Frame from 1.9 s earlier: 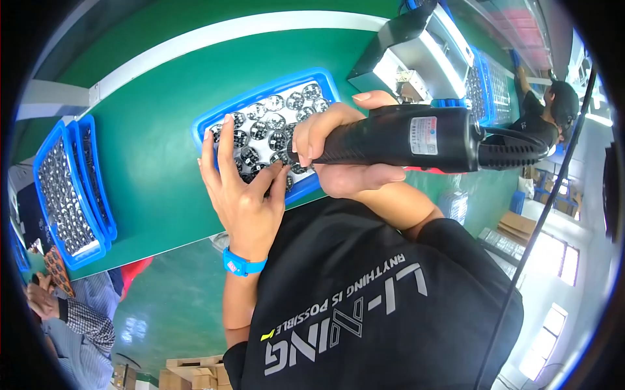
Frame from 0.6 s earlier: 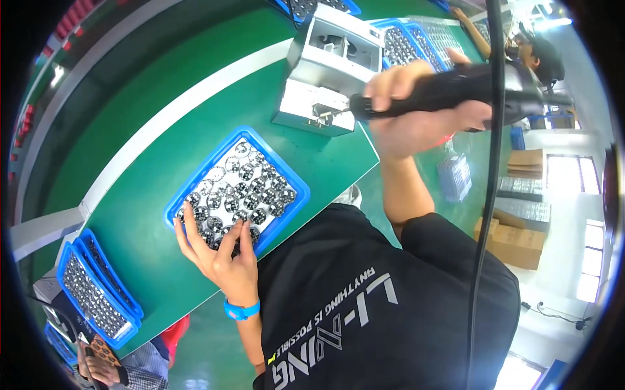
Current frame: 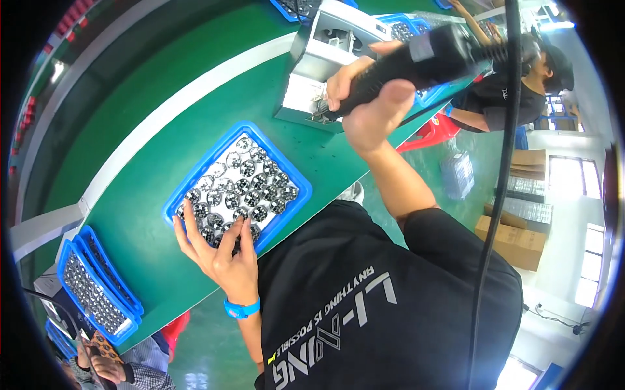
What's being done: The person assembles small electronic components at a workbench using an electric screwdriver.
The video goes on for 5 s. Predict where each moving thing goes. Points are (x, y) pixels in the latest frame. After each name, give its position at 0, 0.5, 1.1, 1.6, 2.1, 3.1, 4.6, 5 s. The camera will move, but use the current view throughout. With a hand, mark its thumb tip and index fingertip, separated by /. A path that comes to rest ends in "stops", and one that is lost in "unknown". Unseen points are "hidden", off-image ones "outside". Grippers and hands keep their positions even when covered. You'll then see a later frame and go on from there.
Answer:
black electric screwdriver: (402, 68) (439, 78) (422, 73) (445, 78) (418, 59) (437, 137) (447, 112) (443, 103)
right hand: (421, 96)/(376, 42) (482, 106)/(416, 31) (439, 103)/(389, 38) (486, 107)/(416, 35) (433, 91)/(383, 32) (441, 162)/(418, 109) (443, 135)/(418, 67) (463, 126)/(414, 67)

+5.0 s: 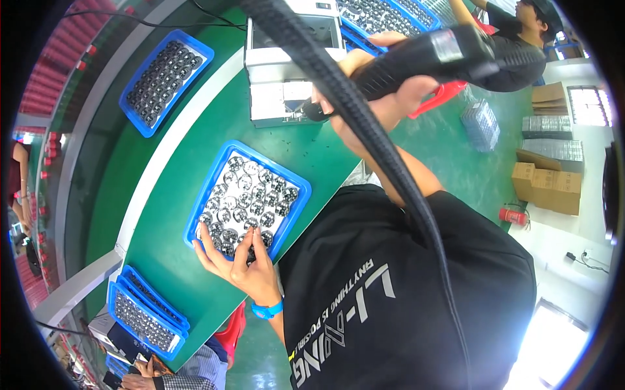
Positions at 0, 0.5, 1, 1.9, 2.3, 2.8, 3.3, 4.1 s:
black electric screwdriver: (405, 64) (388, 61) (407, 106) (386, 172) (382, 209) (376, 199) (378, 200) (383, 190)
right hand: (434, 85)/(362, 36) (416, 75)/(350, 38) (429, 144)/(386, 57) (356, 179)/(364, 138) (351, 197)/(364, 159) (350, 189)/(364, 153) (352, 192)/(364, 155) (355, 181)/(364, 139)

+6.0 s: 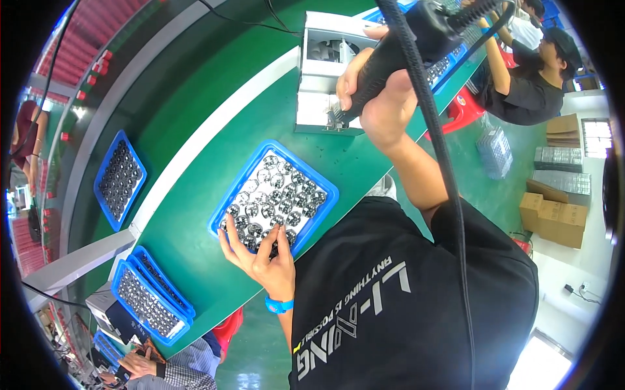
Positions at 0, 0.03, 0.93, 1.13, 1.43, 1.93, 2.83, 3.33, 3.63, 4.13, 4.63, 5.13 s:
black electric screwdriver: (393, 57) (388, 58) (347, 139) (344, 139) (452, 68) (417, 70) (396, 72) (357, 135) (321, 199) (302, 212) (272, 187) (402, 58)
right hand: (416, 78)/(365, 30) (414, 78)/(362, 31) (419, 133)/(300, 94) (427, 129)/(311, 87) (505, 105)/(466, 24) (469, 83)/(400, 23) (438, 68)/(367, 43) (428, 140)/(321, 93) (381, 225)/(282, 162) (345, 246)/(271, 181) (280, 228)/(243, 155) (426, 67)/(378, 35)

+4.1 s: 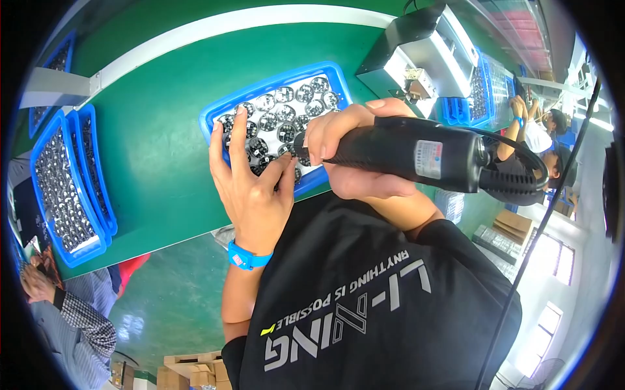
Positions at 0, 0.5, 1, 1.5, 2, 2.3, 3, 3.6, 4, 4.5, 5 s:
black electric screwdriver: (393, 149) (390, 102) (512, 97) (501, 86) (444, 106) (406, 111) (350, 141) (526, 115) (528, 121) (524, 116) (512, 101)
left hand: (286, 164)/(287, 160) (287, 163)/(289, 155) (282, 164)/(283, 157) (277, 168)/(281, 158) (275, 184)/(279, 160) (274, 185)/(279, 158) (290, 161)/(282, 152) (284, 162)/(281, 154) (282, 162)/(279, 154) (281, 160)/(276, 152) (284, 177)/(269, 156)
right hand: (416, 209)/(376, 97) (397, 151)/(354, 51) (528, 116)/(501, 69) (514, 93)/(486, 58) (492, 140)/(418, 53) (447, 152)/(362, 61) (303, 200)/(292, 109) (543, 148)/(487, 84) (548, 154)/(512, 98) (541, 148)/(516, 84) (528, 131)/(495, 63)

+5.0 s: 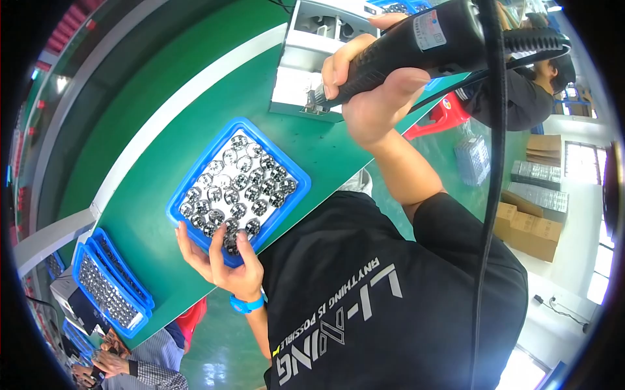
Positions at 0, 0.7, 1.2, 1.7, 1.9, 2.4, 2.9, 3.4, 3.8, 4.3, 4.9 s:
black electric screwdriver: (402, 54) (354, 84) (268, 165) (240, 180) (231, 161) (415, 49) (380, 52) (246, 145) (243, 156) (224, 150) (428, 60)
blue tray of round components: (239, 189) (223, 163) (219, 156) stops
left hand: (243, 232)/(222, 223) (256, 208)/(192, 196) (250, 205)/(235, 201) (248, 204)/(238, 200) (249, 201)/(239, 197) (247, 205)/(239, 197) (246, 210)/(228, 196) (250, 207)/(233, 197) (250, 206)/(235, 198) (248, 210)/(237, 203) (229, 213)/(228, 210)
right hand: (435, 88)/(366, 16) (438, 100)/(315, 42) (319, 207)/(229, 122) (259, 230)/(203, 153) (227, 218)/(197, 142) (478, 78)/(388, 3) (453, 80)/(349, 26) (281, 178)/(214, 126) (254, 206)/(211, 143) (233, 202)/(196, 126) (497, 108)/(415, 8)

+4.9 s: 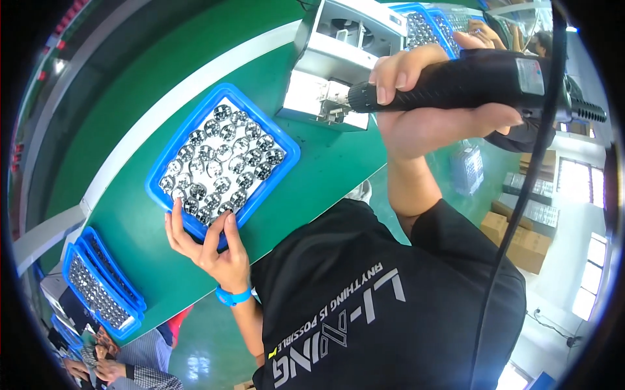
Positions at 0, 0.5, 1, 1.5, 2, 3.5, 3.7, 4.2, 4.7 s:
black electric screwdriver: (459, 86) (447, 84) (284, 181) (250, 210) (220, 145) (399, 99) (342, 131) (229, 180) (231, 203)
right hand: (516, 142)/(455, 31) (496, 128)/(411, 38) (371, 219)/(237, 132) (314, 251)/(205, 175) (232, 207)/(202, 100) (462, 120)/(372, 47) (412, 156)/(301, 68) (245, 234)/(193, 153) (216, 266)/(185, 189)

